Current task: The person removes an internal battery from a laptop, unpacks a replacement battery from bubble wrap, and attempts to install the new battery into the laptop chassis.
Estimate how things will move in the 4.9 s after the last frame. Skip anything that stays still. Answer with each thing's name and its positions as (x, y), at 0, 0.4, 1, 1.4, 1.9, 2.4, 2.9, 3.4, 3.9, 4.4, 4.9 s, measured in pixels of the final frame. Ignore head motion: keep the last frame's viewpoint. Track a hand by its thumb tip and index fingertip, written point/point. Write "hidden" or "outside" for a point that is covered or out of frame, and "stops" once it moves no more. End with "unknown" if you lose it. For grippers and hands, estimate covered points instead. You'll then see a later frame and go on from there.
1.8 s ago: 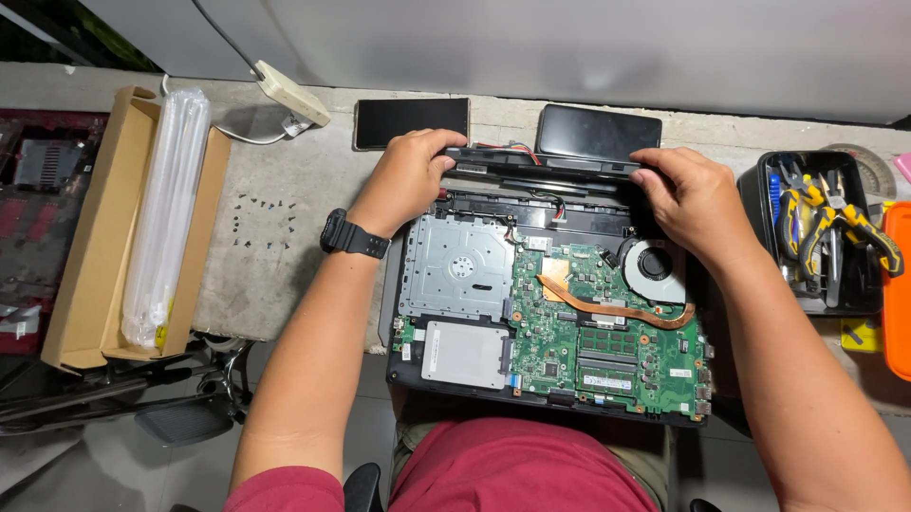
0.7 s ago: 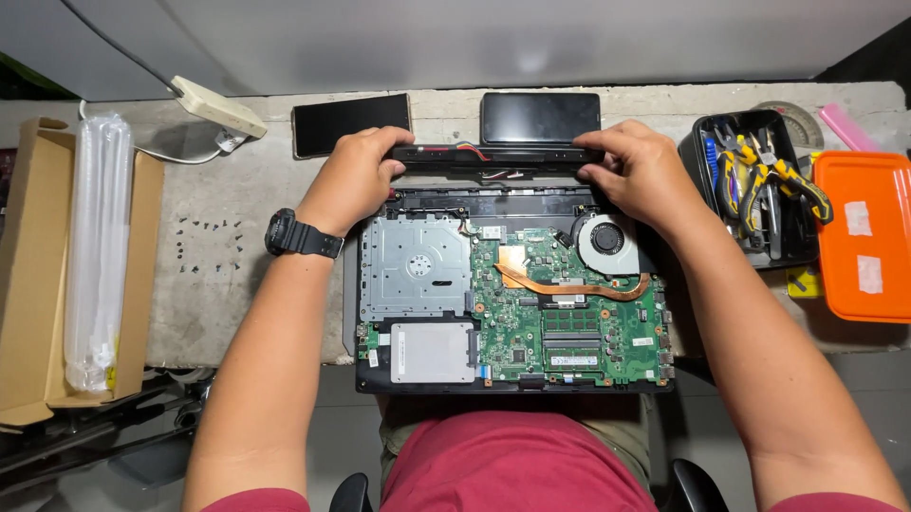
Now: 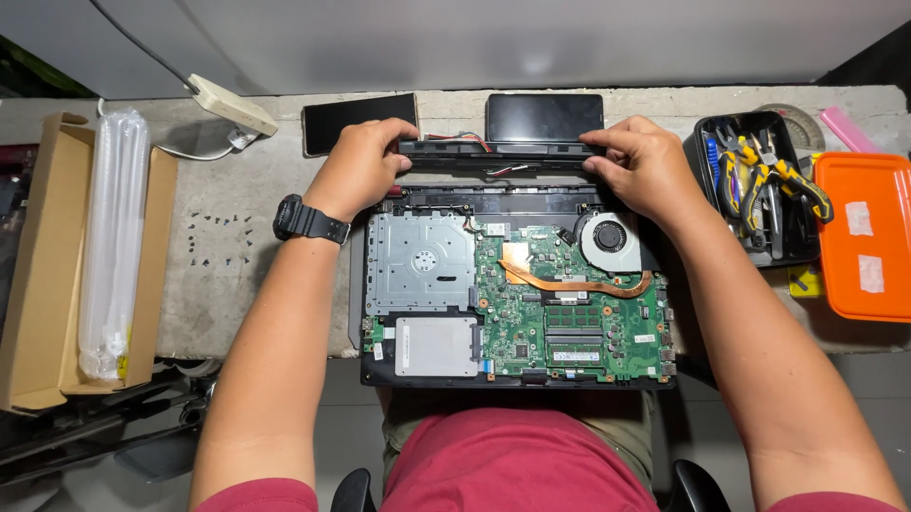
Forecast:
black replacement laptop battery with coloured wires: (495, 148) (497, 146) (498, 147) (500, 150) (498, 149) (513, 144) (538, 168) (600, 103) (577, 112) (568, 123) (555, 182)
black original laptop battery with white printed label: (495, 165) (497, 163) (498, 163) (500, 166) (501, 169) (504, 174) (504, 174) (515, 171) (517, 155) (515, 156) (502, 158)
left hand: (406, 161)/(416, 138) (405, 158)/(415, 138) (406, 157)/(415, 140) (406, 160)/(416, 141) (404, 162)/(417, 144) (411, 139)/(425, 120) (447, 150)/(466, 128) (451, 171)/(458, 155) (453, 150)/(453, 154) (451, 160)/(459, 147) (417, 143)/(431, 119)
right hand: (591, 163)/(585, 137) (592, 161)/(588, 134) (592, 160)/(587, 135) (592, 162)/(588, 139) (595, 159)/(591, 134) (606, 177)/(605, 146) (622, 204)/(604, 197) (661, 168)/(639, 175) (644, 169)/(627, 173) (632, 174)/(644, 213) (611, 199)/(599, 182)

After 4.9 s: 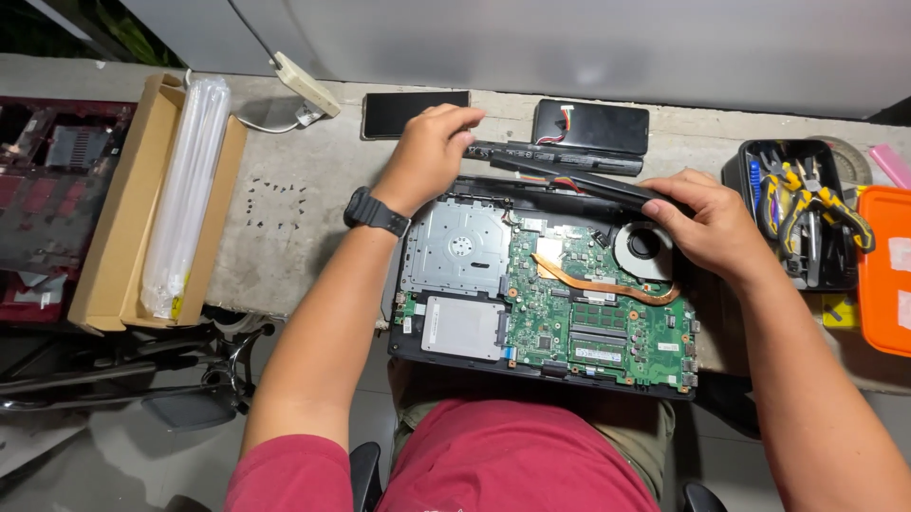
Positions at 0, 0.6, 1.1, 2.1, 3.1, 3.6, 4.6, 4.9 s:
black replacement laptop battery with coloured wires: (595, 186) (545, 192) (542, 194) (534, 195) (557, 196) (554, 196) (540, 194) (540, 194)
left hand: (469, 134)/(485, 114) (436, 176)/(457, 162) (457, 188)/(469, 170) (468, 189)/(471, 182) (468, 188)/(472, 179) (471, 189)/(472, 180) (484, 185)/(480, 193) (484, 184)/(483, 190)
right hand: (649, 207)/(638, 190) (621, 206)/(611, 185) (610, 208)/(600, 191) (607, 210)/(604, 193) (644, 208)/(641, 195) (646, 213)/(648, 205) (580, 209)/(583, 196) (583, 206)/(579, 192)

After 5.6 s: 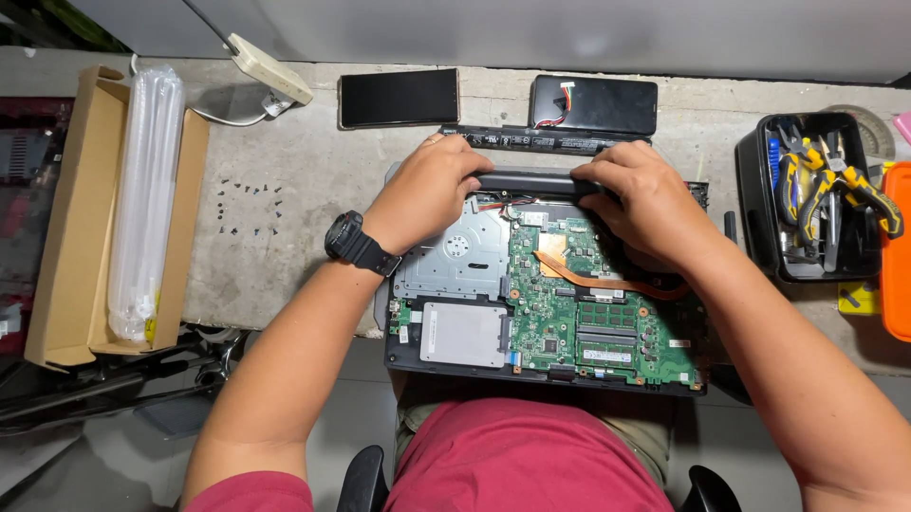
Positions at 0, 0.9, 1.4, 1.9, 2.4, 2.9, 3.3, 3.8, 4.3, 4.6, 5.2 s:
black replacement laptop battery with coloured wires: (541, 183) (535, 183) (540, 182) (536, 183) (531, 181) (536, 180) (532, 179) (561, 184) stops
left hand: (476, 181)/(487, 172) (467, 177)/(482, 180) (472, 176)/(481, 178) (411, 149)/(440, 145) (416, 174)/(444, 161) (455, 177)/(464, 172) (442, 174)/(451, 187) (457, 179)/(470, 173) (465, 180)/(471, 172) (465, 181)/(471, 172) (537, 191)/(534, 180)
right hand: (585, 200)/(579, 175) (584, 199)/(581, 176) (583, 199)/(579, 176) (580, 196)/(565, 176) (585, 196)/(566, 171) (580, 201)/(568, 174) (577, 196)/(567, 177) (685, 168)/(674, 147) (648, 196)/(646, 183) (647, 192)/(646, 180) (605, 198)/(604, 177)

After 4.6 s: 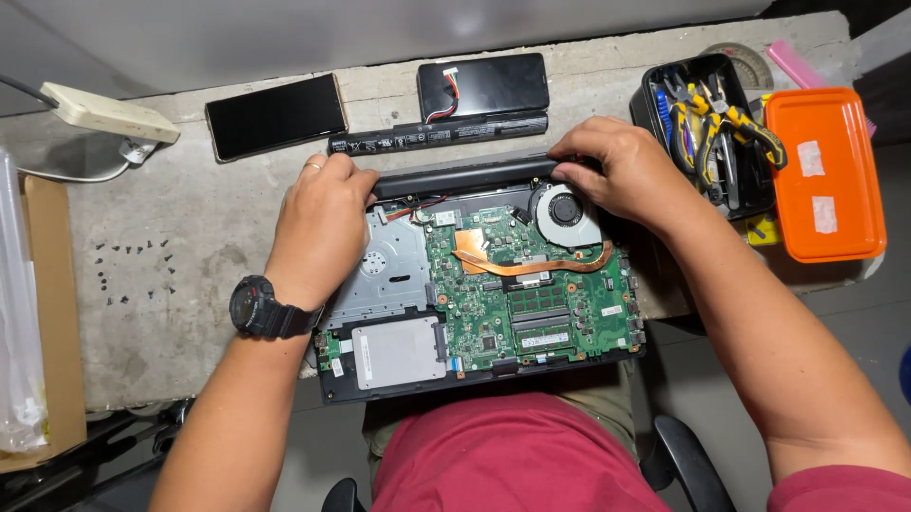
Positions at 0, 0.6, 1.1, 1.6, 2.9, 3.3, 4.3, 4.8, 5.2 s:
black replacement laptop battery with coloured wires: (467, 176) (463, 178) (469, 176) (460, 173) (425, 177) (425, 177) (426, 180) stops
left hand: (369, 194)/(374, 183) (446, 188)/(440, 178) (457, 182)/(447, 179) (428, 176)/(435, 163) (367, 192)/(369, 178) (367, 191)/(370, 179) (370, 195)/(373, 180) (380, 212)/(368, 207) (390, 202)/(387, 209)
right hand: (555, 168)/(551, 157) (516, 182)/(511, 161) (515, 180)/(511, 163) (516, 181)/(510, 160) (454, 187)/(441, 168) (455, 185)/(442, 169) (452, 185)/(444, 167) stops

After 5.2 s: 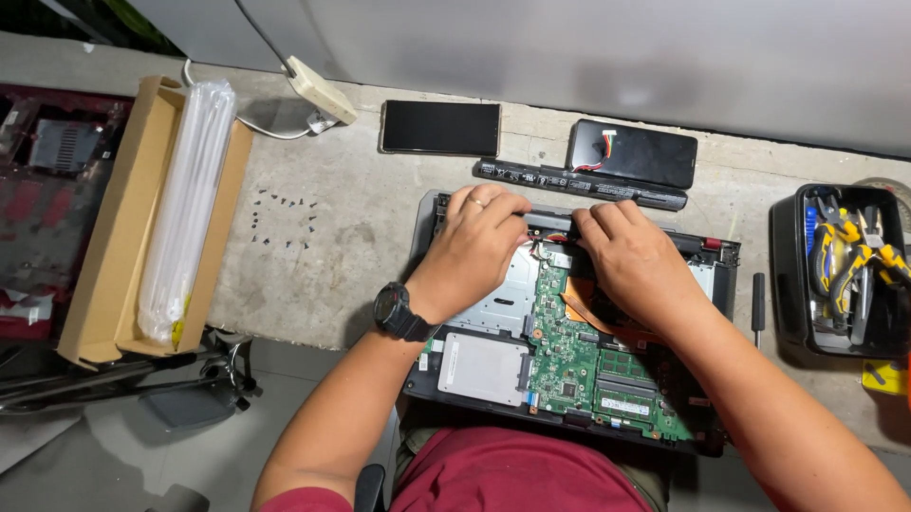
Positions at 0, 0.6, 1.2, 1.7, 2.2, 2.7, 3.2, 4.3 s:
black replacement laptop battery with coloured wires: (555, 222) (573, 198) (598, 211) (605, 230) (607, 235) (605, 225) (600, 220) (620, 222)
left hand: (526, 230)/(518, 235) (556, 169)/(567, 156) (504, 198)/(500, 161) (519, 199)/(517, 183) (502, 213)/(506, 190) (505, 214)/(498, 177) (519, 198)/(516, 180) (480, 230)/(521, 223)
right hand: (584, 237)/(583, 217) (598, 201)/(587, 190) (621, 204)/(600, 212) (617, 221)/(597, 237) (619, 234)/(600, 222) (613, 238)/(599, 211) (611, 236)/(602, 203) (641, 242)/(629, 211)

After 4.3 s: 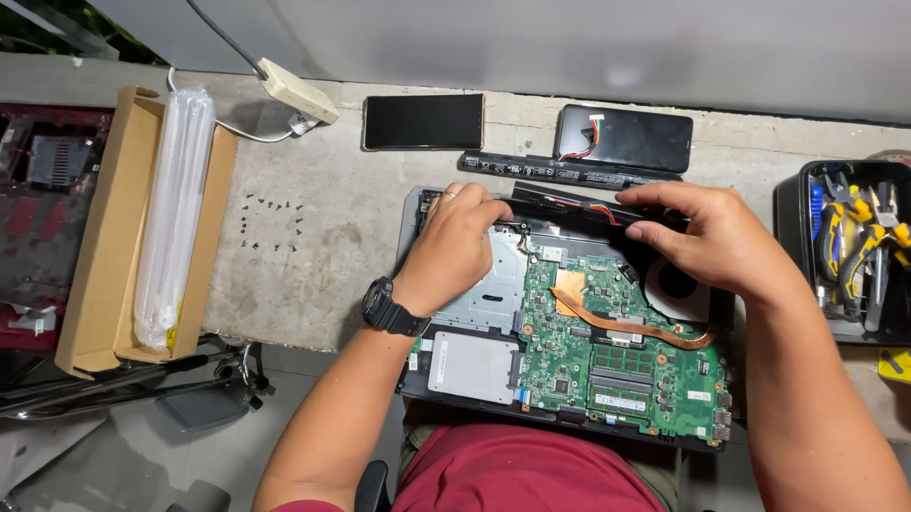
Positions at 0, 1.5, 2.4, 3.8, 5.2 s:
black replacement laptop battery with coloured wires: (612, 213) (599, 212) (676, 180) (728, 134) (588, 189)
left hand: (467, 227)/(509, 218) (456, 239)/(470, 210) (616, 279)/(617, 248) (647, 246)/(668, 245) (460, 156)/(469, 133)
right hand: (634, 234)/(622, 202) (619, 235)/(614, 204) (711, 194)/(695, 172) (748, 180)/(756, 138) (628, 209)/(609, 182)

